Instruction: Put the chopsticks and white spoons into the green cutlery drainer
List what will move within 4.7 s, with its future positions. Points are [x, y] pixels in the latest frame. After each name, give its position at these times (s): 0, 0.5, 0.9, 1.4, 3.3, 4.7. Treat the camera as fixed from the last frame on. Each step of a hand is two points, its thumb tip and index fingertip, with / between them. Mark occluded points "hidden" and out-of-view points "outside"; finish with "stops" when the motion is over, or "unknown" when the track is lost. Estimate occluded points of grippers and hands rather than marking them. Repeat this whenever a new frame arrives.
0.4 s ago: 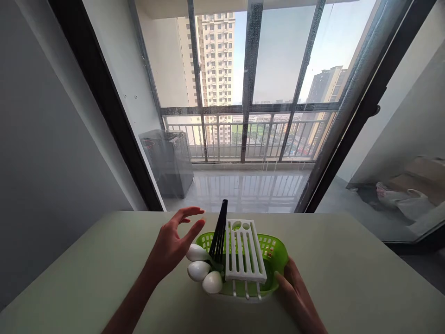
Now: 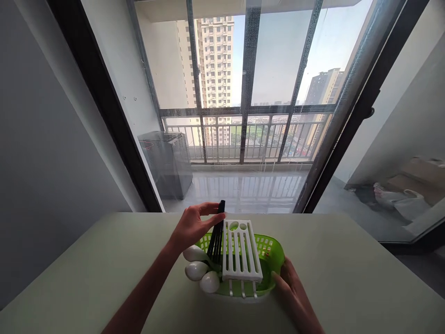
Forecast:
bunch of black chopsticks: [217, 232] [216, 230] [209, 219] [151, 208] [95, 325] [109, 314]
left hand: [227, 215]/[224, 208] [228, 212]/[226, 214] [215, 196]/[213, 196] [132, 190]/[134, 191] [104, 310]/[96, 309] [212, 296]/[217, 251]

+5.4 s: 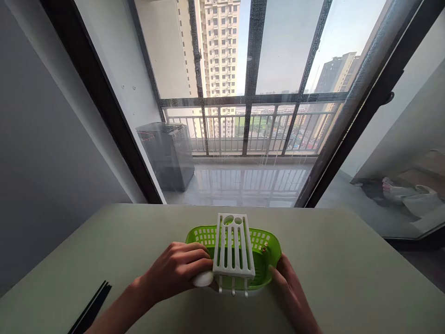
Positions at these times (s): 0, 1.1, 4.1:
bunch of white spoons: [201, 276] [197, 277] [116, 323]
left hand: [215, 276]/[211, 269] [208, 280]/[205, 270] [138, 298]/[122, 309]

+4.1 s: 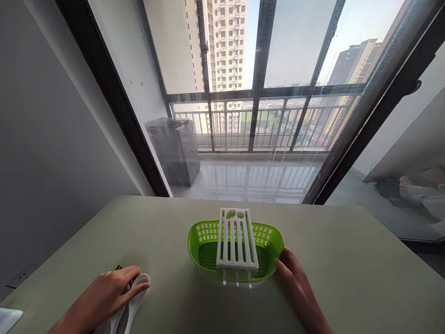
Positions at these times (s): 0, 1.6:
green cutlery drainer with white rack: [236, 250] [160, 229]
left hand: [148, 281]/[134, 290] [155, 233]/[153, 223]

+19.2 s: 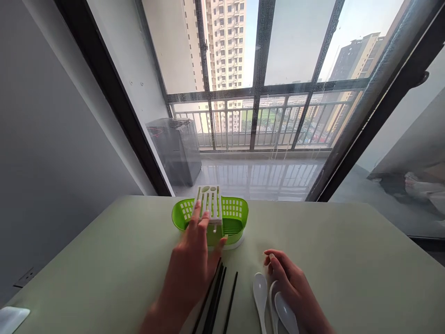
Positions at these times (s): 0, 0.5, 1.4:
green cutlery drainer with white rack: [210, 219] [244, 220] [245, 222]
left hand: [221, 238]/[213, 217] [256, 250]/[254, 219] [200, 245]/[204, 237]
right hand: [273, 260]/[264, 258] [275, 257]/[268, 260] [273, 257]/[272, 270]

